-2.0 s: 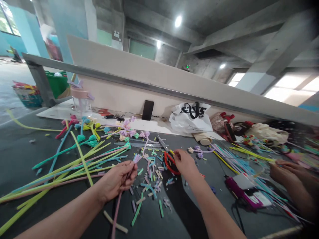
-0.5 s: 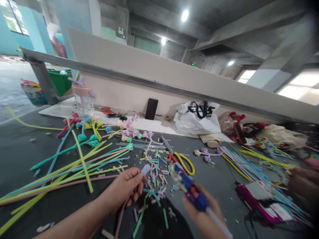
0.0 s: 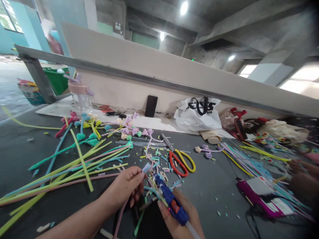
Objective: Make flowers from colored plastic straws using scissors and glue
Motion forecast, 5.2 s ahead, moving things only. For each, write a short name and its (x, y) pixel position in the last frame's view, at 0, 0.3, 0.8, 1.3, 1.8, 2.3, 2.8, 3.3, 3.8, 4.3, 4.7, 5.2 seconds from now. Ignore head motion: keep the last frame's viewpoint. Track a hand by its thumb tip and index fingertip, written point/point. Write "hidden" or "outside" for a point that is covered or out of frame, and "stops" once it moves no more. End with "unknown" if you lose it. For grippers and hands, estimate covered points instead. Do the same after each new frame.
blue hot glue gun: (170, 201) (169, 201) (169, 203) (171, 205) (171, 205) (169, 206) (181, 209) (174, 206) (174, 205) (177, 208) stops
left hand: (146, 172)/(143, 183) (147, 173)/(143, 182) (146, 175)/(142, 186) (143, 178)/(140, 187) (141, 178)/(142, 184) (140, 184)/(142, 186) (143, 169)/(146, 176) (146, 172)/(148, 184) (145, 170)/(146, 182) (143, 172)/(146, 181) (144, 174)/(146, 185) (144, 177)/(146, 184)
right hand: (163, 202)/(162, 198) (159, 204)/(160, 200) (160, 206)/(161, 203) (160, 207)/(160, 201) (160, 206)/(162, 203) (159, 208)/(160, 207) (165, 206)/(167, 208) (161, 206)/(162, 202) (161, 206)/(161, 200) (163, 206)/(163, 202) (163, 207)/(164, 205) (161, 209)/(163, 206)

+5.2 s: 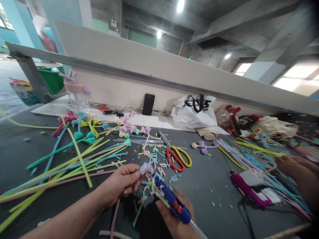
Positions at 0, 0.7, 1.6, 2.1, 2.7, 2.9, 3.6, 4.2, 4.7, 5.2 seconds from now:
lilac and blue flower on a pink stem: (145, 169) (143, 167) (148, 176) (147, 180) (148, 176) (148, 178) (149, 180) (146, 167) stops
blue hot glue gun: (172, 200) (198, 200) (210, 186) stops
left hand: (142, 172)/(144, 178) (140, 168)/(144, 177) (144, 176)/(146, 187) (146, 180)/(144, 191) (148, 181)/(146, 176) (148, 180)/(147, 179) (146, 180)/(147, 184) (144, 170)/(140, 174) (146, 170)/(142, 175) (148, 173)/(144, 180)
right hand: (159, 201)/(160, 198) (182, 195)/(187, 190) (148, 189)/(149, 167) (149, 182)/(150, 179) (153, 179)/(152, 175) (152, 179)/(152, 175) (154, 179)/(153, 175) (161, 165)/(155, 161) (147, 173)/(150, 177) (146, 176)/(150, 181)

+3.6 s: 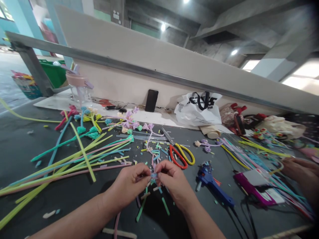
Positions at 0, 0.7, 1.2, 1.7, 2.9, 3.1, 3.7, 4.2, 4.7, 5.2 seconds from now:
lilac and blue flower on a pink stem: (153, 177) (151, 164) (152, 165) (152, 166) (141, 156) (142, 156) stops
blue hot glue gun: (213, 185) (213, 185) (213, 185) (213, 185) (209, 178) (209, 175) (178, 184) (170, 183) (169, 188) (194, 174)
left hand: (150, 177)/(151, 181) (149, 167)/(144, 170) (151, 167)/(147, 171) (152, 170)/(148, 177) (142, 161)/(138, 166) (142, 160)/(138, 166) (142, 159)/(139, 166) stops
right hand: (158, 176)/(158, 172) (166, 162)/(159, 158) (151, 170)/(154, 174) (150, 173)/(154, 177) (214, 188)/(209, 169) (211, 182)/(215, 167) (174, 188)/(179, 175) (164, 189)/(173, 176) (165, 193)/(172, 179) unknown

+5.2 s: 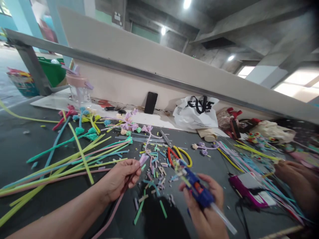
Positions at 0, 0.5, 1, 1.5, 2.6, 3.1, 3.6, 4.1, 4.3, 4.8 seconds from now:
lilac and blue flower on a pink stem: (143, 160) (144, 161) (143, 160) (143, 159) (148, 168) (148, 167) (144, 162) (149, 168) (149, 167) (150, 165)
blue hot glue gun: (191, 177) (203, 169) (207, 176) stops
left hand: (141, 163)/(139, 171) (142, 164)/(139, 172) (142, 163)/(138, 171) (142, 162)/(138, 170) (147, 168)/(144, 175) (147, 170)/(143, 176) (141, 165)/(140, 169) (147, 169)/(145, 175) (146, 168)/(146, 175) (146, 171)/(147, 172)

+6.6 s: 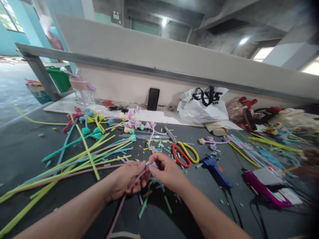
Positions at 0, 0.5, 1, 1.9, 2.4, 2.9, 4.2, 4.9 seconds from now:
lilac and blue flower on a pink stem: (150, 166) (150, 169) (150, 168) (149, 161) (121, 93) (146, 149) stops
left hand: (149, 161)/(149, 177) (150, 164)/(147, 179) (149, 167)/(145, 176) (145, 164)/(146, 169) (130, 103)/(130, 111) (146, 154)/(145, 158) stops
right hand: (150, 169)/(151, 165) (151, 170)/(149, 166) (151, 176)/(150, 163) (173, 149)/(173, 142) (170, 146)/(171, 139) unknown

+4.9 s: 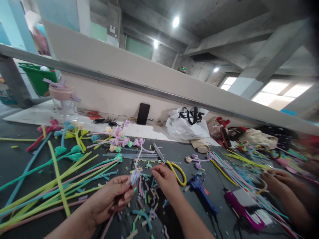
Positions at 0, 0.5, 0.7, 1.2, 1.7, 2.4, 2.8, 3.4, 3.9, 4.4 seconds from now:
lilac and blue flower on a pink stem: (135, 177) (134, 177) (135, 177) (137, 180) (140, 185) (137, 180) (138, 183) (141, 190) (147, 195) (146, 195)
short light blue straw piece: hidden hidden hidden (159, 184) (155, 187) (159, 180) (158, 189) (153, 188) (160, 176) (158, 186)
left hand: (133, 182)/(130, 189) (133, 183)/(131, 189) (133, 182)/(131, 188) (135, 184)/(131, 191) (138, 187)/(140, 190) (136, 186)/(135, 190) (136, 187)/(136, 193) (139, 192)/(139, 196) (144, 199)/(142, 202) (139, 203)/(143, 202)
right hand: (152, 172)/(150, 174) (150, 178)/(148, 179) (151, 177)/(149, 179) (147, 180)/(145, 183) (145, 184)/(144, 188) (153, 186)/(149, 177) (145, 186)/(141, 185) (142, 191)/(140, 187) (157, 179)/(158, 179) (154, 189)/(153, 189)

